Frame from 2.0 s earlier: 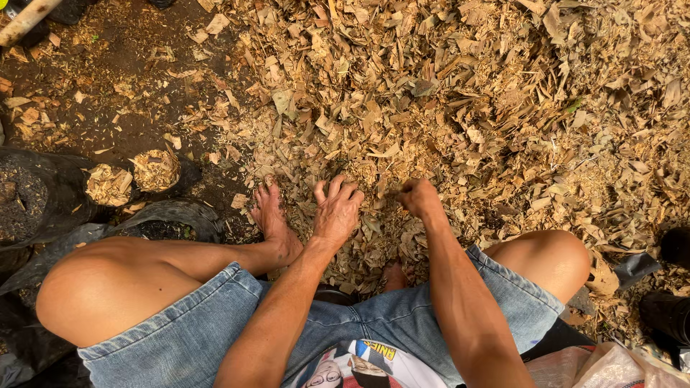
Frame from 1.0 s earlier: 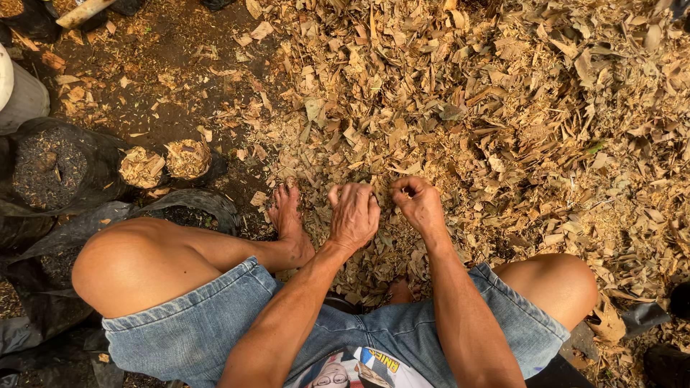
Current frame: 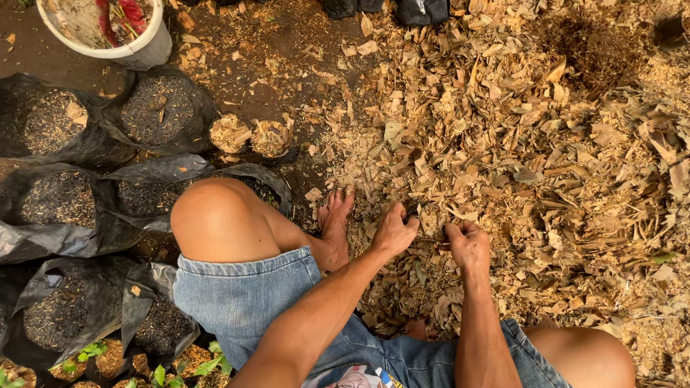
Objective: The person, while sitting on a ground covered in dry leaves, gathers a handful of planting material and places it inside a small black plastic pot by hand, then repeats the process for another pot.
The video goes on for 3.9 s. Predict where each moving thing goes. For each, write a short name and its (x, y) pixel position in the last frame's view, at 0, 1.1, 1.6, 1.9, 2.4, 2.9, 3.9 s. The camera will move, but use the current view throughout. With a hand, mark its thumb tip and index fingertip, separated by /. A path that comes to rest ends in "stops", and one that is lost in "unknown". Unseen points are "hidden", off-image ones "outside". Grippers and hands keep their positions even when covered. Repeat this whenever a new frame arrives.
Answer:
small black polybag filled with dry leaves: (430, 220) (231, 28) (235, 69) (242, 78) (273, 97) stops
left hand: (412, 221)/(404, 217) (214, 56)/(207, 50) (213, 90)/(208, 72) (214, 91)/(207, 75) (305, 64)/(287, 72) (425, 198)/(444, 168) (547, 274)/(579, 236)
right hand: (448, 229)/(446, 233) (408, 192)/(408, 190) (411, 201)/(412, 198) (424, 211)/(422, 209) (657, 272)/(657, 267) (521, 368)/(526, 368) (594, 265)/(608, 240)

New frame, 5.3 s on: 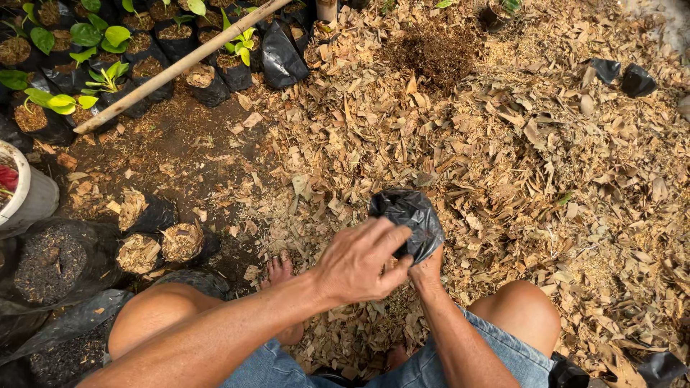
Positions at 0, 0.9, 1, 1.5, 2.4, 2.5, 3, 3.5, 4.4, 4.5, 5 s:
small black plastic polybag: (410, 223) (398, 231) (396, 233) (390, 234) (405, 220) (401, 223) (382, 230) (381, 235) (391, 242) (390, 240) (367, 251)
left hand: (403, 260)/(404, 236) (366, 213)/(361, 210) (360, 218)/(358, 217) (357, 222)/(356, 212) (355, 215)/(362, 187) (349, 227)/(369, 183) (351, 216)/(356, 206) (346, 229)/(352, 210) (361, 230)/(373, 223) (358, 231)/(370, 215) (362, 293)/(368, 239)
right hand: (403, 235)/(402, 227) (385, 244)/(390, 221) (386, 240)/(387, 218) (369, 246)/(373, 227) (389, 228)/(389, 221) (404, 218)/(400, 208) (396, 220)/(385, 215) (384, 240)/(382, 221) (387, 243)/(379, 234) (381, 249)/(382, 232) (363, 262)/(363, 258)

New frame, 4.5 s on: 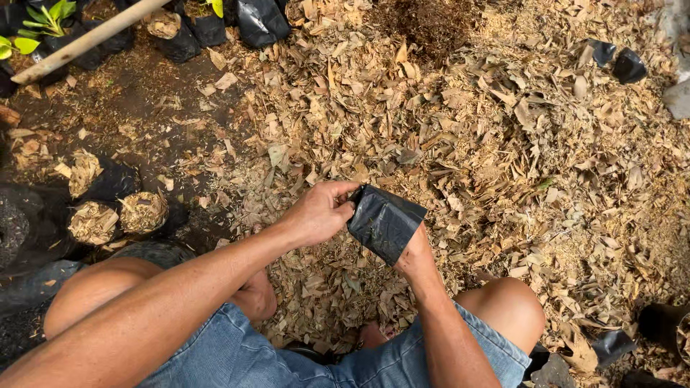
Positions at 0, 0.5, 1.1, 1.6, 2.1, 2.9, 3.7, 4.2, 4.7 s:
small black plastic polybag: (385, 222) (357, 230) (344, 224) (350, 221) (342, 227) (324, 190) (321, 200) (336, 201) (352, 201)
left hand: (350, 211)/(363, 193) (352, 275)/(360, 218) (334, 256)/(342, 225) (346, 244)/(347, 223) (321, 226)/(330, 209) (295, 201)/(316, 172) (290, 207)/(313, 183) (312, 207)/(329, 179) (336, 209)/(341, 179)
right hand: (374, 232)/(376, 213) (352, 239)/(351, 235) (342, 232)/(341, 233) (378, 196)/(371, 191) (369, 239)/(379, 206) (368, 226)/(364, 231) (397, 218)/(399, 217) (410, 209)/(407, 209) (416, 221)/(418, 221)

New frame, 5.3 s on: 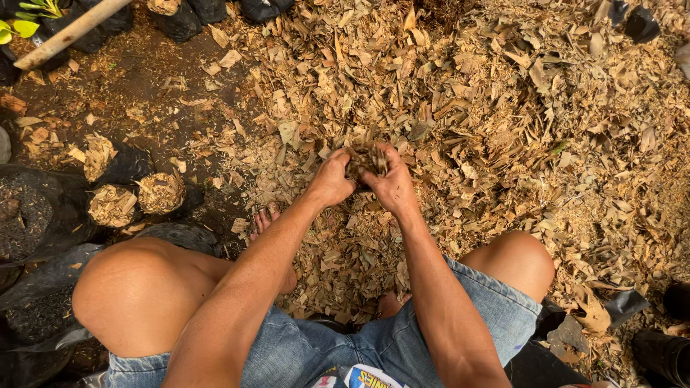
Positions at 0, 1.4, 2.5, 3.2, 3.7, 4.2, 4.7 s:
left hand: (352, 187)/(352, 158) (338, 185)/(353, 155) (341, 172)/(341, 174) (350, 172)/(338, 162) (340, 181)/(333, 169) (342, 178)/(339, 158) (338, 185)/(344, 163)
right hand: (361, 174)/(366, 152) (359, 211)/(352, 179) (350, 206)/(349, 180) (400, 148)/(402, 122) (396, 219)/(385, 191) (417, 200)/(426, 188) (382, 162)/(387, 149)

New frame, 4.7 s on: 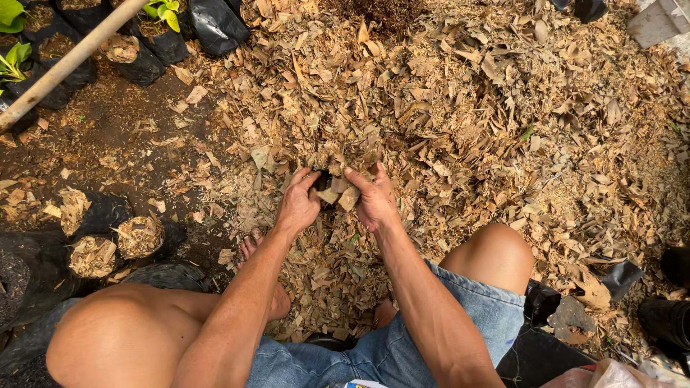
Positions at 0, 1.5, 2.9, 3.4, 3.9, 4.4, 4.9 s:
left hand: (314, 199)/(316, 177) (312, 194)/(308, 194) (313, 199)/(301, 194) (311, 194)/(312, 202) (308, 192)/(305, 198) (316, 196)/(305, 184) (317, 194)/(304, 181)
right hand: (346, 169)/(350, 156) (331, 232)/(311, 196) (326, 228)/(323, 209) (327, 235)/(316, 201) (323, 223)/(311, 202) (342, 172)/(343, 150) (364, 179)/(364, 175)

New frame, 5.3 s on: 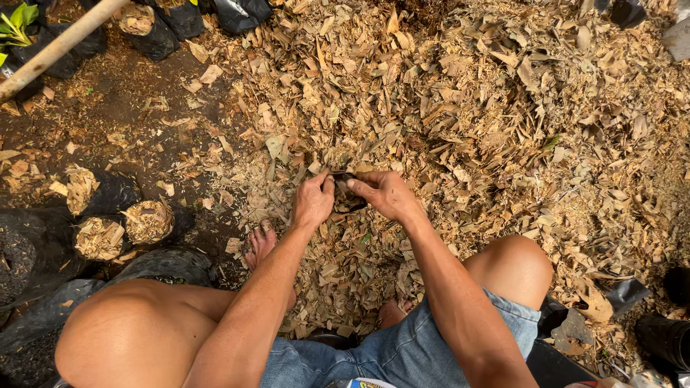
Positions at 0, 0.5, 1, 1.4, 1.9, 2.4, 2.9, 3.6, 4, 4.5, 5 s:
small black plastic polybag: (346, 193) (344, 193) (349, 192) (354, 192) (382, 227) (373, 222) (358, 211) (344, 204) (343, 205) (353, 219) (347, 241)
left hand: (329, 182)/(326, 170) (329, 180)/(325, 168) (334, 185)/(330, 177) (344, 191)/(331, 177) (364, 233)/(356, 227) (359, 224)/(344, 216) (337, 219)/(334, 224) (328, 210)/(327, 217) (322, 213)/(322, 221) (335, 228)/(337, 229) (345, 263)/(334, 262)
right hand: (351, 186)/(354, 186) (342, 231)/(340, 190) (352, 216)/(344, 207) (365, 226)/(361, 227) (401, 241)/(406, 228) (387, 251)/(391, 234) (373, 253)/(368, 256) (351, 237)/(340, 229) (360, 242)/(345, 232) (371, 222)/(374, 216) (371, 241)/(362, 229)

